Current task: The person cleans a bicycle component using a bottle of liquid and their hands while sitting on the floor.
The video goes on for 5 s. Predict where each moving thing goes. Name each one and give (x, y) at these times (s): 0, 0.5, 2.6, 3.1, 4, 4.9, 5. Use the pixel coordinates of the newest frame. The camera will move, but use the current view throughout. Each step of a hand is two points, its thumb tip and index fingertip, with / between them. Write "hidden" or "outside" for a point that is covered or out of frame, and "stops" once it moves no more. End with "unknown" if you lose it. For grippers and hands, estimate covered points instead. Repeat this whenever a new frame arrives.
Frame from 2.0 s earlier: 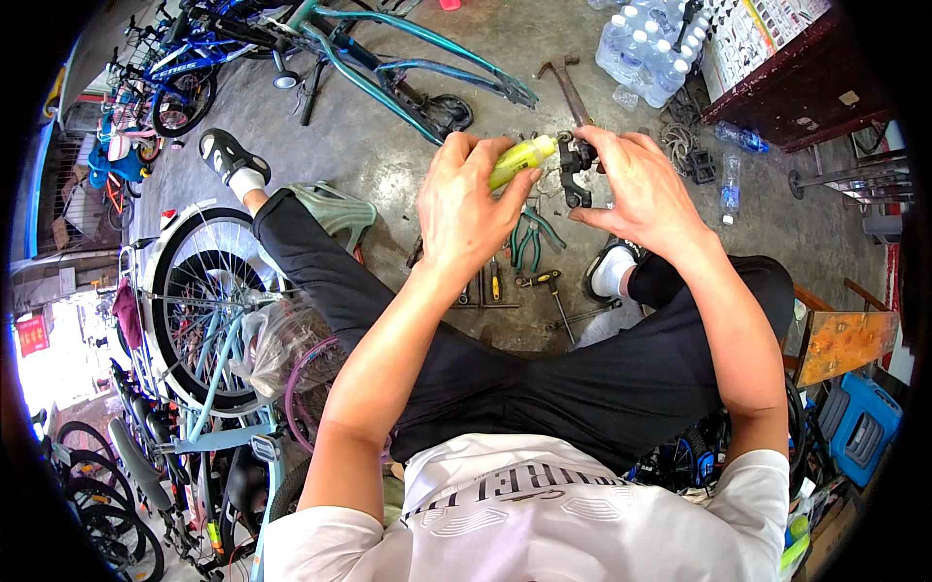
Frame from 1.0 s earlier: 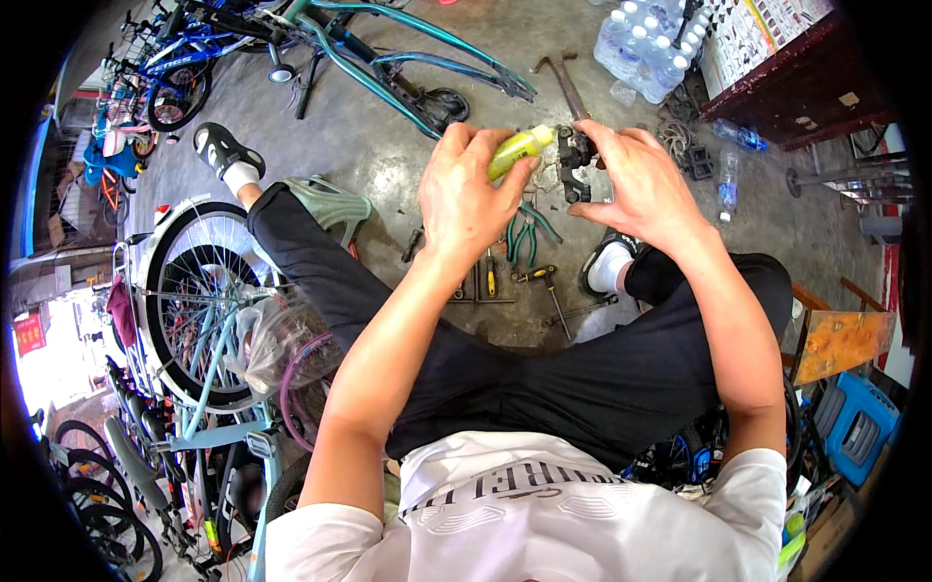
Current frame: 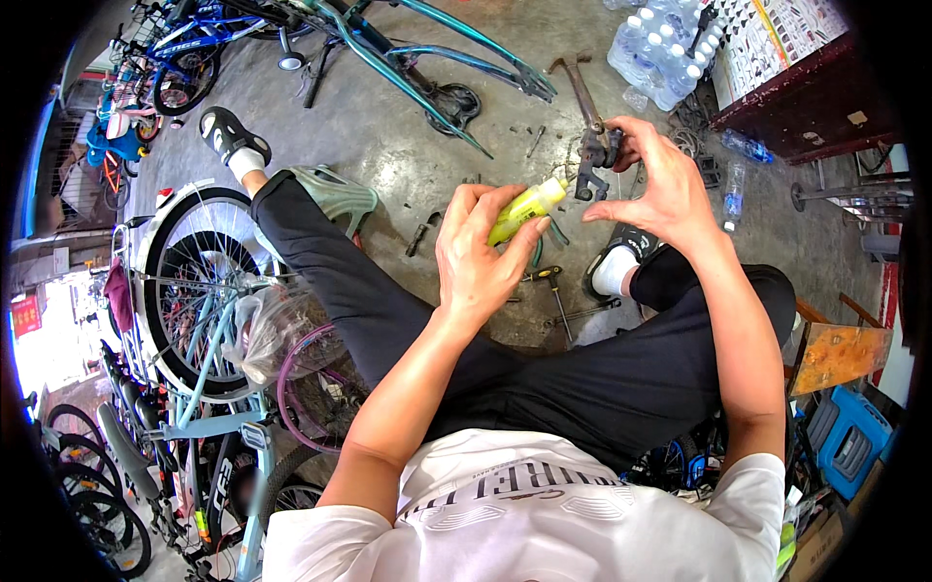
small yellow squeeze bottle: (523, 212) (535, 197) (541, 198) (538, 192) (536, 193) (547, 207) (547, 206)
black bicycle brake caliper: (596, 160) (598, 165) (594, 162) (593, 163) (595, 165) (619, 146) (620, 146)
left hand: (535, 222)/(519, 191) (548, 211)/(527, 181) (549, 210)/(534, 176) (545, 207)/(530, 172) (542, 208)/(530, 174) (557, 226)/(537, 188) (558, 225)/(537, 188)
right hand: (587, 216)/(610, 122) (584, 217)/(604, 124) (597, 211)/(604, 131) (597, 211)/(603, 132) (598, 212)/(605, 134) (603, 197)/(637, 112) (602, 196)/(635, 113)

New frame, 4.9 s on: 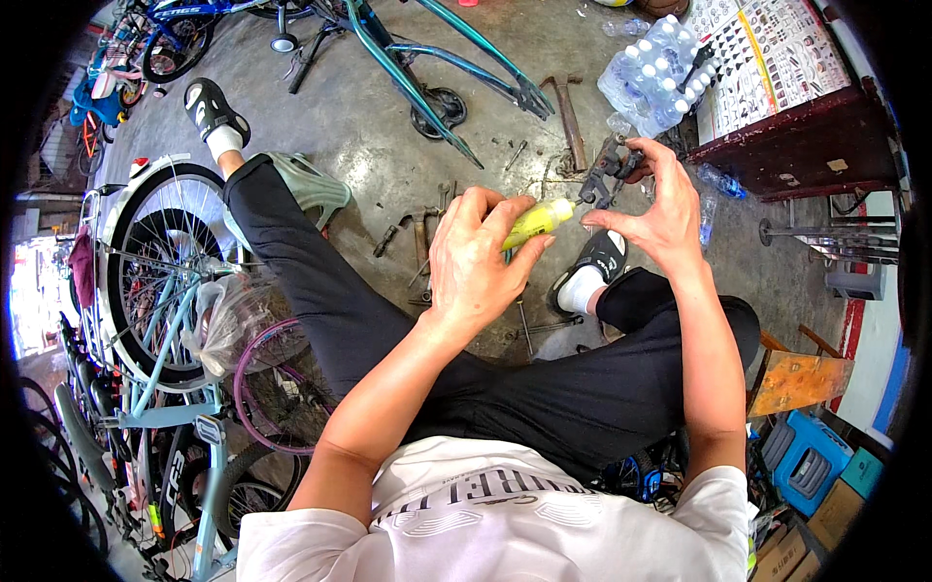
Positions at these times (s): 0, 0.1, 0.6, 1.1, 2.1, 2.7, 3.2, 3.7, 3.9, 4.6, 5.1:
small yellow squeeze bottle: (533, 223) (534, 222) (539, 217) (540, 220) (538, 218) (540, 220) (526, 216) (526, 220) (528, 216) (525, 199) (533, 197)
left hand: (541, 241)/(526, 203) (542, 241)/(526, 203) (545, 237)/(532, 200) (543, 239)/(532, 201) (542, 236)/(535, 198) (545, 236)/(538, 200) (539, 231)/(523, 195) (539, 235)/(523, 202) (537, 231)/(525, 197) (524, 220)/(525, 181) (530, 219)/(530, 179)

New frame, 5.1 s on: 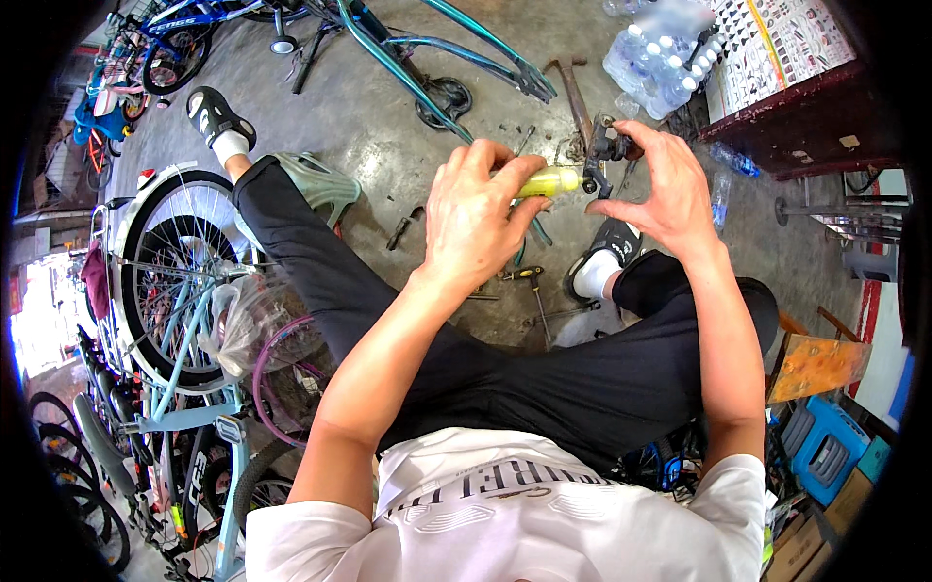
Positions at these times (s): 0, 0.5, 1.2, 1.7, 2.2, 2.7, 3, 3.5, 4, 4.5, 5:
small yellow squeeze bottle: (539, 182) (543, 198) (564, 202) (567, 209) (547, 179) (549, 163) (558, 179) (602, 160) (570, 155) (551, 153) (560, 153)
black bicycle brake caliper: (604, 156) (648, 140) (654, 151) (649, 153) (645, 135) (635, 142) (670, 126) (681, 112) (672, 116) (657, 128) (655, 132)
left hand: (536, 204)/(534, 164) (555, 219)/(535, 175) (576, 221)/(556, 182) (576, 228)/(557, 193) (561, 200)/(538, 161) (561, 182)/(541, 140) (572, 198)/(553, 152) (610, 180)/(593, 133) (579, 174)/(560, 130) (561, 170)/(544, 127) (568, 173)/(553, 131)
right hand: (599, 203)/(621, 122) (619, 201)/(675, 113) (620, 199)/(680, 121) (616, 203)/(676, 131) (629, 203)/(671, 107) (670, 179)/(639, 108) (725, 165)/(653, 117) (735, 122)/(659, 128) (720, 128)/(663, 119) (713, 127)/(649, 117) (710, 123)/(638, 126)

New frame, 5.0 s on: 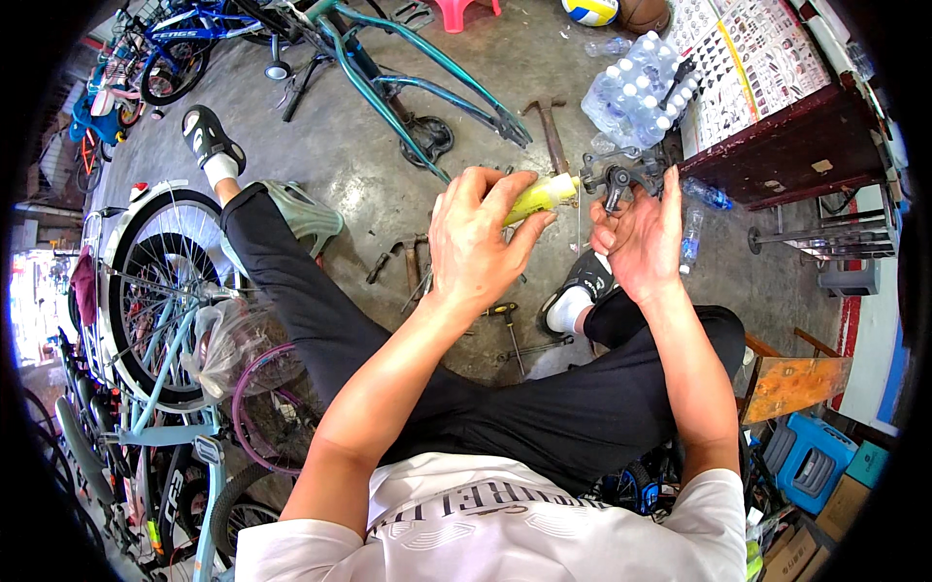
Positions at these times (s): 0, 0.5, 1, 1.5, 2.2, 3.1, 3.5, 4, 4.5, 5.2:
small yellow squeeze bottle: (533, 198) (530, 207) (520, 210) (532, 201) (533, 201) (537, 202) (534, 207) (538, 204) (541, 194) (557, 198)
black bicycle brake caliper: (623, 176) (618, 177) (615, 179) (613, 181) (610, 182) (606, 183) (602, 183) (604, 184) (623, 185) (645, 187)
left hand: (540, 216)/(527, 178) (536, 226)/(525, 187) (528, 228)/(517, 191) (535, 221)/(526, 183) (528, 222)/(526, 184) (535, 222)/(535, 185) (532, 225)/(533, 189) (537, 223)/(537, 186) (542, 216)/(537, 179) (547, 219)/(554, 173)
right hand: (676, 165)/(608, 170) (675, 171)/(607, 172) (668, 168)/(613, 171) (668, 166)/(602, 174) (664, 168)/(609, 174) (665, 169)/(612, 175) (658, 171)/(606, 178) (660, 172)/(608, 178) (677, 169)/(612, 179) (680, 174)/(626, 181)

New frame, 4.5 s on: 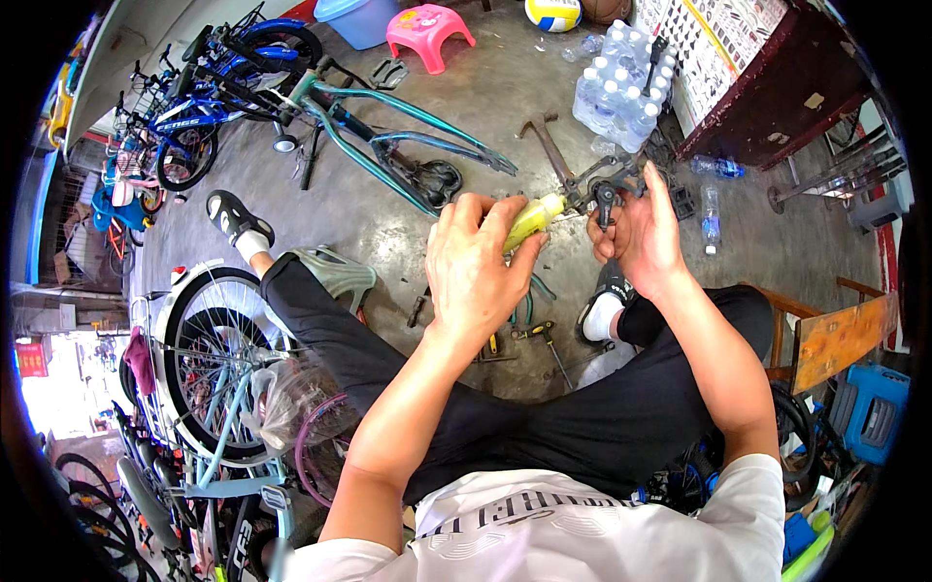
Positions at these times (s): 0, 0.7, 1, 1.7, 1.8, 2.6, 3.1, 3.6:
small yellow squeeze bottle: (527, 220) (536, 221) (542, 222) (554, 207) (554, 211) (533, 235) (520, 229) (538, 200)
black bicycle brake caliper: (607, 189) (627, 185) (626, 192) (615, 203) (613, 205) (614, 190) (620, 194) (605, 237)
left hand: (533, 239)/(519, 207) (533, 242)/(526, 199) (539, 245)/(536, 199) (530, 234)/(565, 187) (530, 234)/(564, 187) (536, 252)/(526, 209) (530, 249)/(518, 206) (533, 221)/(539, 173)
right hand: (653, 158)/(598, 186) (659, 162)/(607, 185) (657, 164)/(604, 180) (643, 174)/(591, 191) (642, 173)/(588, 187) (655, 167)/(595, 195) (649, 168)/(595, 191) (626, 176)/(578, 225)

